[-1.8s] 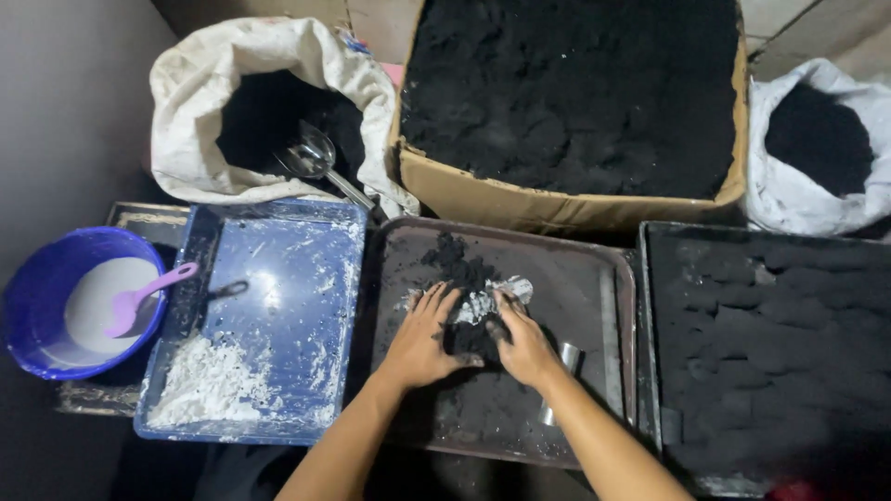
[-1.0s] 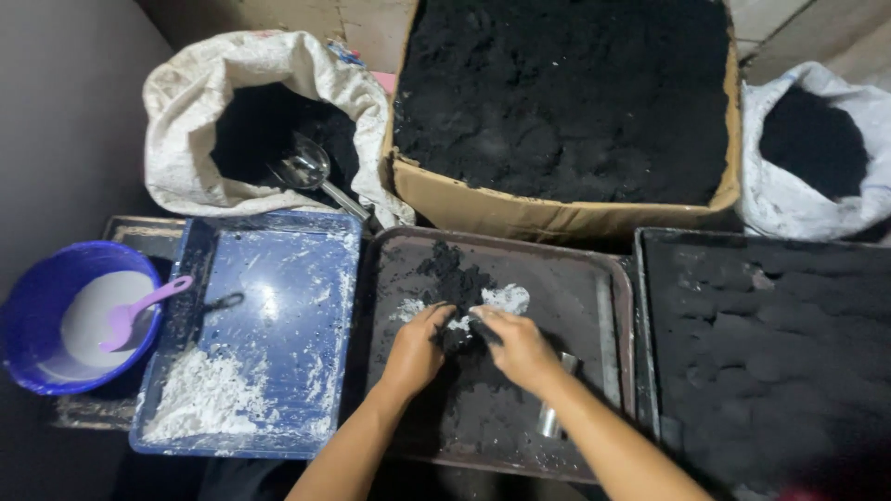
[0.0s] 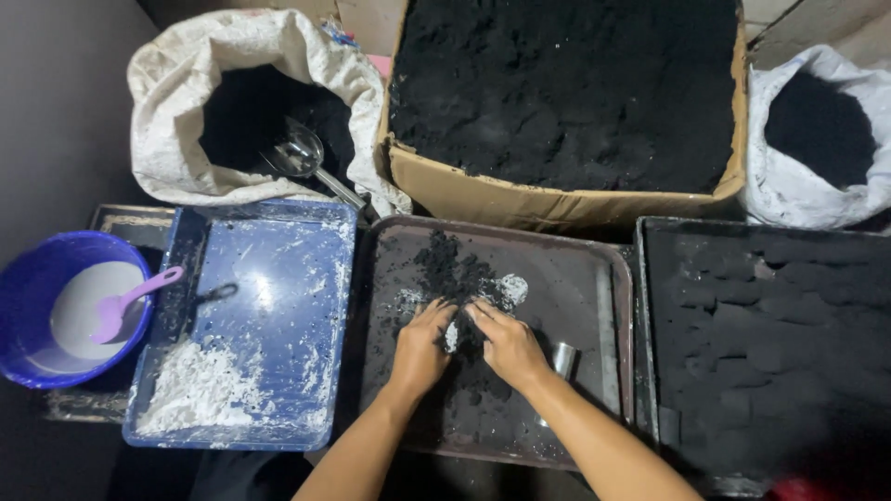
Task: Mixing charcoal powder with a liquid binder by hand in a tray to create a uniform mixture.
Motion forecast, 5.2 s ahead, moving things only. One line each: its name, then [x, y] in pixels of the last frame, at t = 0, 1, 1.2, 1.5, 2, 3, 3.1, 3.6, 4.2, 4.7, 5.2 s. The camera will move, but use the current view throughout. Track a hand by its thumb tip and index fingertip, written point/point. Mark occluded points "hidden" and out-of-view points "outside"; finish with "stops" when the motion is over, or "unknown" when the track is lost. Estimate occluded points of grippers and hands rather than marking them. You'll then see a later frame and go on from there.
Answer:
black charcoal mixture: [464, 326] [474, 321] [472, 325] [476, 327] [474, 333] [467, 344] [472, 351] [468, 336] [468, 334] [464, 328] [458, 339]
short shiny metal tube: [558, 379] [558, 379] [558, 379] [558, 379] [558, 379] [559, 390] [572, 382] [575, 370] stops
left hand: [447, 339]/[457, 307] [478, 363]/[456, 287] [473, 356]/[463, 294] [476, 346]/[453, 279] [483, 360]/[467, 292] [468, 393]/[451, 318] [471, 396]/[450, 318] [478, 367]/[455, 303] [479, 399]/[453, 312] [451, 348]/[455, 301] [468, 397]/[416, 316]
right hand: [491, 334]/[469, 308] [500, 314]/[491, 282] [490, 327]/[479, 295] [510, 320]/[493, 294] [479, 324]/[473, 302] [493, 366]/[487, 325] [508, 372]/[493, 332] [500, 343]/[485, 310] [484, 357]/[488, 319] [473, 342]/[479, 302] [485, 352]/[499, 312]

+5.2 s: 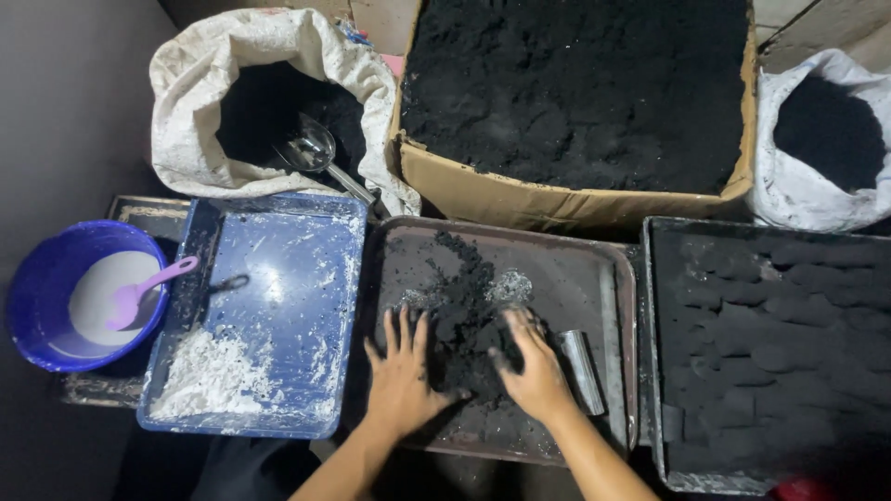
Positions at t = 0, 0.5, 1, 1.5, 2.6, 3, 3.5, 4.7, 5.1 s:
black charcoal mixture: [465, 334] [469, 321] [468, 327] [464, 325] [466, 336] [465, 339] [477, 332] stops
left hand: [473, 391]/[424, 311] [467, 353]/[453, 298] [452, 351]/[462, 306] [436, 329]/[444, 280] [478, 413]/[433, 327] [483, 401]/[433, 314] [487, 392]/[432, 318] [480, 264]/[469, 237] [468, 315]/[456, 285]
right hand: [492, 348]/[506, 309] [484, 343]/[479, 297] [493, 340]/[482, 307] [480, 309]/[476, 271] [502, 368]/[493, 349] [493, 351]/[484, 338] [521, 371]/[543, 340] [516, 278]/[514, 243] [482, 300]/[467, 276]

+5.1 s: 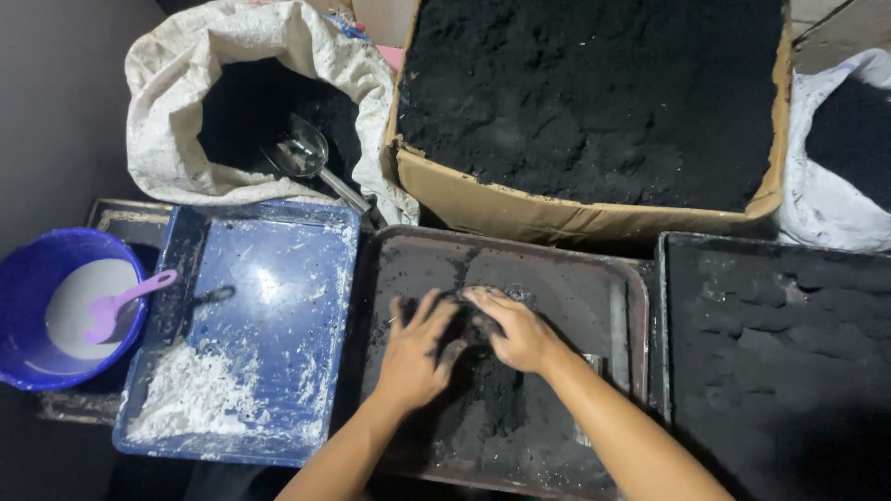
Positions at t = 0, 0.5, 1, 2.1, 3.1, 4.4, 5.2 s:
black charcoal mixture: [479, 354] [460, 343] [453, 348] [471, 359] [467, 355] [474, 380] [466, 351]
left hand: [465, 340]/[454, 305] [464, 352]/[409, 309] [472, 368]/[427, 317] [464, 403]/[457, 318] [469, 416]/[430, 322] [451, 441]/[466, 356] [453, 338]/[433, 290]
right hand: [482, 319]/[467, 293] [485, 331]/[482, 297] [469, 337]/[463, 310] [492, 394]/[472, 315] [498, 348]/[516, 292] [497, 418]/[485, 352] [490, 377]/[493, 319]

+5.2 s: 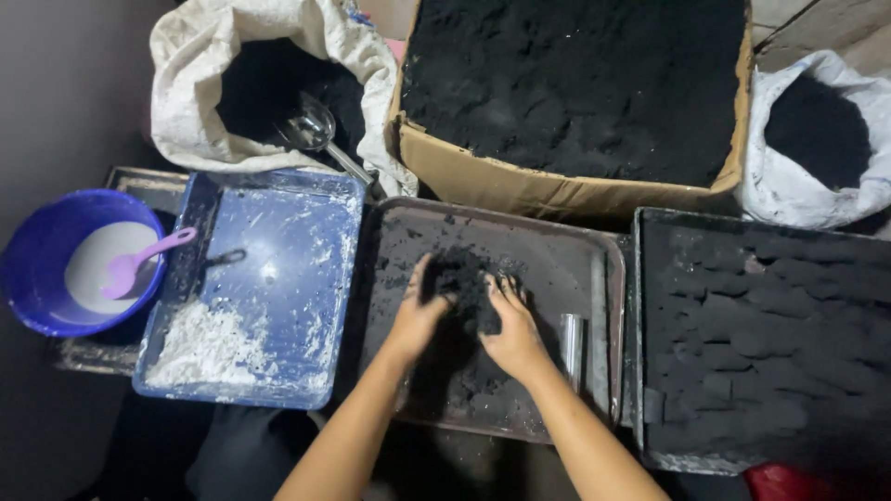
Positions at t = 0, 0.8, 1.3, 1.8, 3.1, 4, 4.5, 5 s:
black charcoal mixture: [462, 309] [458, 309] [468, 317] [474, 300] [466, 324] [483, 313] stops
left hand: [451, 293]/[433, 254] [420, 264]/[445, 265] [474, 349]/[475, 264] [466, 303]/[475, 278] [454, 387]/[466, 297] [481, 358]/[457, 281] [479, 317]/[482, 270] [464, 337]/[478, 285]
right hand: [483, 335]/[486, 283] [482, 316]/[464, 298] [486, 339]/[489, 288] [486, 312]/[487, 272] [495, 365]/[484, 307] [509, 322]/[543, 273] [499, 300]/[512, 264] [490, 337]/[493, 296]

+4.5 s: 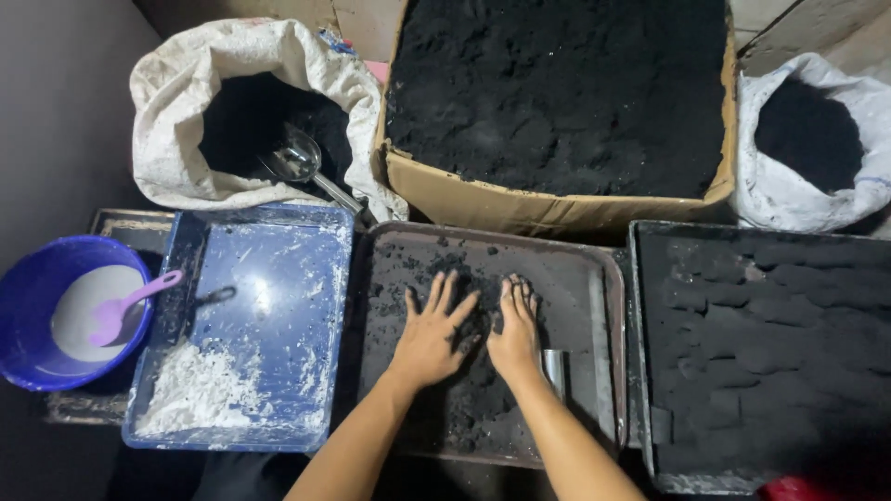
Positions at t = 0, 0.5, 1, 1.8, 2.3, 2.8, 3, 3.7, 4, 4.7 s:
black charcoal mixture: [473, 328] [477, 329] [469, 322] [468, 334] [465, 330] [461, 324] [462, 322] [457, 325] [467, 336] [463, 312]
left hand: [473, 340]/[474, 290] [460, 360]/[471, 306] [495, 381]/[454, 312] [461, 404]/[443, 328] [453, 459]/[449, 359] [457, 375]/[451, 302] [448, 363]/[450, 307] [460, 382]/[434, 301] [472, 382]/[450, 304] [450, 356]/[439, 302]
right hand: [494, 317]/[505, 279] [487, 357]/[487, 315] [494, 302]/[502, 274] [475, 426]/[482, 367] [479, 408]/[490, 355] [473, 363]/[461, 313] [476, 350]/[464, 309] [468, 322]/[459, 278] [474, 371]/[459, 315] [480, 332]/[474, 282]

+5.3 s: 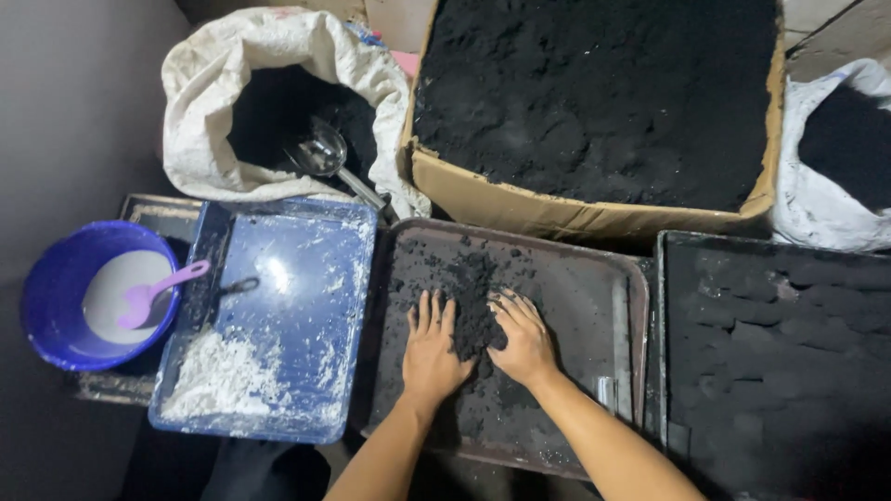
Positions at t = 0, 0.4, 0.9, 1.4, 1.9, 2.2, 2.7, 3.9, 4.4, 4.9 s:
black charcoal mixture: [473, 317] [475, 324] [477, 321] [478, 331] [486, 350] [489, 344] [488, 330] [481, 332] stops
left hand: [474, 360]/[451, 302] [470, 363]/[450, 303] [474, 363]/[436, 296] [472, 373]/[451, 310] [469, 413]/[457, 330] [478, 378]/[485, 313] [474, 349]/[488, 314] [457, 301]/[421, 267] [459, 270]/[435, 239] [483, 328]/[472, 288]
right hand: [489, 340]/[489, 307] [490, 362]/[490, 323] [506, 336]/[526, 302] [500, 351]/[500, 320] [524, 417]/[521, 351] [507, 369]/[502, 319] [501, 331]/[492, 309] [517, 318]/[535, 299] [518, 284]/[520, 277] [489, 302]/[477, 276]

